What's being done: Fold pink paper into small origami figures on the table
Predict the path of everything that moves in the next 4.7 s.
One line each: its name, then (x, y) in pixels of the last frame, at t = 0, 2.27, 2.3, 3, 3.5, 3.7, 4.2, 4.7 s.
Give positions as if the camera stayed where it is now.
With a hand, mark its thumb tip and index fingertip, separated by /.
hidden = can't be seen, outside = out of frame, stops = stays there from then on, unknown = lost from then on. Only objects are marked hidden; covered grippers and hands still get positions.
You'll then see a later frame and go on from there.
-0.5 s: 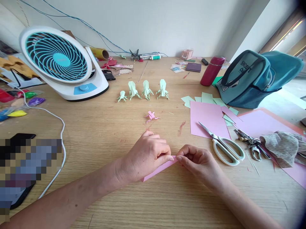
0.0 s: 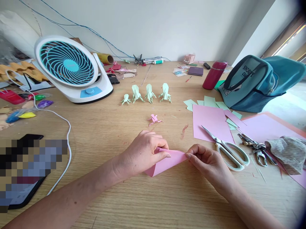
folded pink paper: (165, 163) (155, 158) (155, 158) (153, 159) (153, 160) (153, 161) stops
left hand: (169, 155)/(164, 156) (177, 188)/(180, 171) (178, 192)/(180, 170) (183, 202)/(181, 169) (189, 207)/(184, 168) (190, 207)/(184, 168) (191, 209)/(183, 170) (193, 213)/(180, 171)
right hand: (185, 153)/(188, 159) (185, 164)/(177, 168) (185, 164)/(177, 168) (189, 166)/(175, 163) (189, 166)/(176, 169) (188, 165)/(182, 173) (189, 167)/(176, 168) (189, 168)/(173, 166)

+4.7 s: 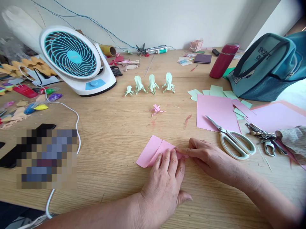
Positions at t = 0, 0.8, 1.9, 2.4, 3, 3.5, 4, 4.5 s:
folded pink paper: (155, 150) (153, 152) (155, 152) (155, 151) (156, 152) (159, 152) (164, 156) (163, 152)
left hand: (192, 195)/(181, 158) (195, 198)/(180, 159) (194, 213)/(177, 161) (188, 215)/(173, 163) (173, 217)/(162, 167) (165, 208)/(157, 163) (154, 198)/(158, 161) (153, 194)/(158, 159)
right hand: (190, 155)/(175, 153) (161, 137)/(155, 127) (159, 137)/(156, 128) (159, 137)/(156, 128) (159, 137)/(156, 128) (170, 140)/(163, 129) (179, 168)/(167, 166) (169, 177)/(163, 168)

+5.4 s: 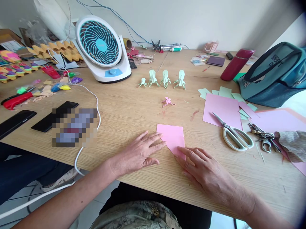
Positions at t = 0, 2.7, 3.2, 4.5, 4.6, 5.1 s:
folded pink paper: (173, 138) (173, 141) (173, 138) (173, 131) (174, 132) (174, 129)
left hand: (161, 166)/(168, 143) (164, 166)/(169, 147) (167, 145)/(165, 128) (166, 119)/(165, 120) (165, 118)/(165, 120) (164, 115)/(165, 115)
right hand: (185, 170)/(174, 159) (203, 170)/(173, 152) (183, 138)/(179, 129) (174, 141)/(183, 134) (175, 141)/(185, 132) (179, 134)/(184, 129)

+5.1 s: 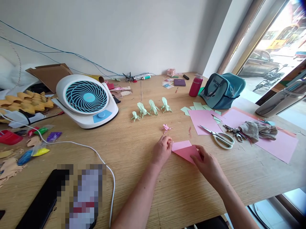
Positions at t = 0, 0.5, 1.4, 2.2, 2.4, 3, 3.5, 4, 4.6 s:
folded pink paper: (185, 151) (183, 142) (182, 136) (186, 136) (187, 138) (186, 137) (179, 134) (178, 135) (183, 137)
left hand: (172, 142)/(172, 142) (170, 138)/(170, 145) (181, 137)/(176, 142) (185, 142)/(179, 145) (185, 142)/(180, 146) (184, 143)/(181, 146) (169, 133)/(170, 142) (167, 133)/(169, 142) (171, 134)/(173, 143)
right hand: (192, 155)/(192, 148) (192, 150)/(192, 143) (182, 146)/(186, 150) (188, 141)/(187, 148) (188, 145)/(192, 151) (184, 147)/(189, 150) (185, 148)/(193, 151) (190, 154)/(199, 154) (189, 142)/(188, 148)

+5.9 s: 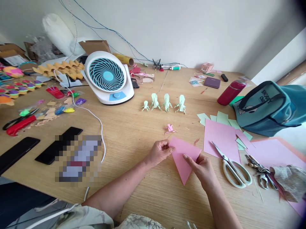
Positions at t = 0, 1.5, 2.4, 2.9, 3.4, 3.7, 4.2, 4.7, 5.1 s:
folded pink paper: (185, 157) (181, 156) (182, 149) (181, 149) (181, 146) (181, 144) (179, 145) (177, 142) (178, 139)
left hand: (178, 149)/(172, 152) (178, 149)/(172, 153) (171, 139)/(166, 145) (174, 144)/(169, 147) (175, 145)/(169, 148) (179, 152)/(174, 153) (181, 156)/(177, 156) (175, 146)/(170, 150) (166, 136)/(164, 141)
right hand: (184, 155)/(182, 156) (182, 154)/(181, 160) (189, 151)/(190, 159) (190, 151)/(190, 159) (182, 156)/(183, 162) (179, 157)/(183, 164) (176, 157)/(181, 162) (178, 157)/(185, 163) (182, 156)/(191, 162)

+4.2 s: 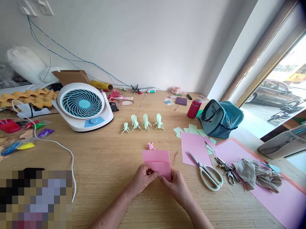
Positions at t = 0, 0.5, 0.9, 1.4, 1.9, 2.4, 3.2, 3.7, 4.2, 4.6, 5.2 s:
folded pink paper: (159, 163) (158, 160) (158, 156) (157, 156) (157, 155) (161, 162) (165, 169) stops
left hand: (162, 173)/(160, 175) (155, 164)/(153, 170) (146, 156)/(146, 161) (145, 155)/(144, 160) (144, 155)/(144, 160) (150, 159)/(148, 165) (158, 167)/(152, 173) stops
right hand: (158, 176)/(163, 181) (161, 175)/(168, 180) (164, 173)/(173, 178) (169, 174)/(173, 177) (170, 174)/(173, 176) (170, 170)/(168, 171) (166, 170)/(170, 177) (166, 172)/(168, 176) (167, 171)/(168, 177) (168, 169)/(169, 176) (168, 168)/(168, 175)

